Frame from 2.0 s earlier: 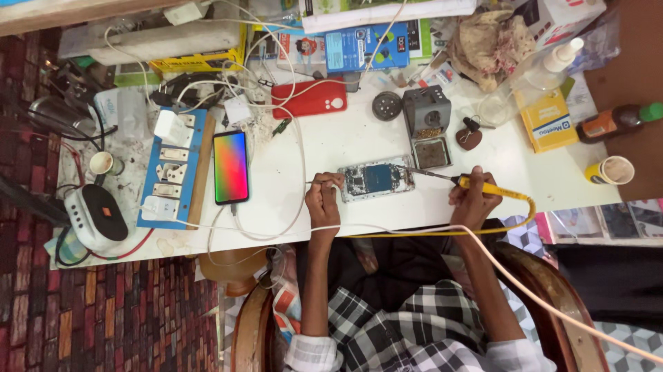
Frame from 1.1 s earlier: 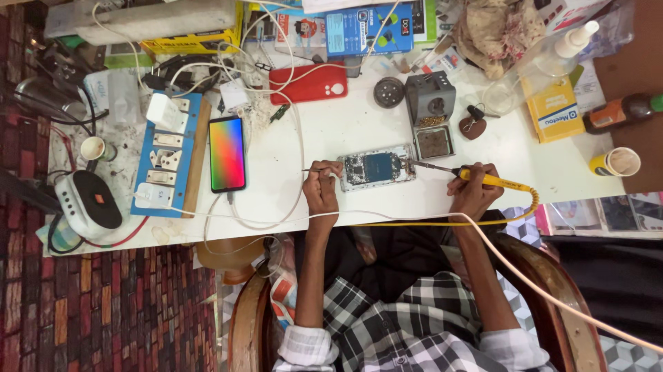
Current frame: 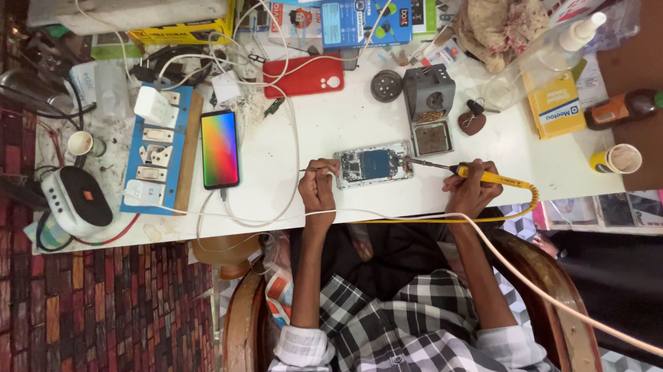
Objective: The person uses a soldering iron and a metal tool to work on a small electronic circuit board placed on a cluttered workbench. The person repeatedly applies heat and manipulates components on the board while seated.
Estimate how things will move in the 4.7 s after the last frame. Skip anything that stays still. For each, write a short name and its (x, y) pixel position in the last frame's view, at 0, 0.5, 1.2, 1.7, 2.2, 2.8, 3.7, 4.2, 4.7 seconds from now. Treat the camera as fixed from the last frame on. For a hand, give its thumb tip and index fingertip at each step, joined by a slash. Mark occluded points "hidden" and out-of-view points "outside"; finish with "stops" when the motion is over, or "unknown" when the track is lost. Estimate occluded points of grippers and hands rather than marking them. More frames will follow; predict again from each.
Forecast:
yellow soldering iron: (462, 170) (461, 167) (459, 168) (458, 168) (457, 161) (457, 158) stops
right hand: (478, 158)/(468, 171) (475, 154)/(465, 167) (475, 154)/(465, 166) (474, 154)/(464, 167) (470, 150)/(459, 162) (468, 148)/(458, 159) (464, 149)/(454, 160) stops

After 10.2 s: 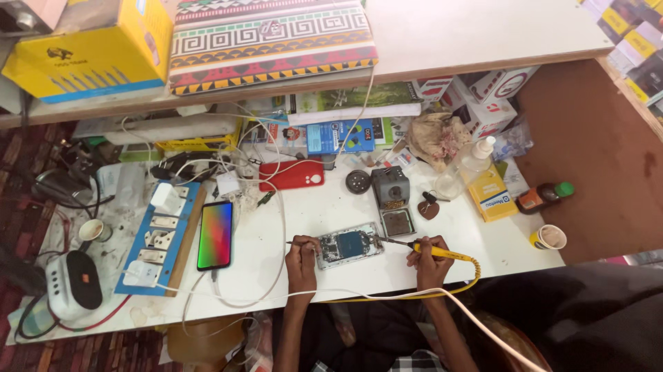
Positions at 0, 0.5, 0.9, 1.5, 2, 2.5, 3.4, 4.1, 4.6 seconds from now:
yellow soldering iron: (417, 247) (420, 245) (421, 247) (430, 234) (427, 249) stops

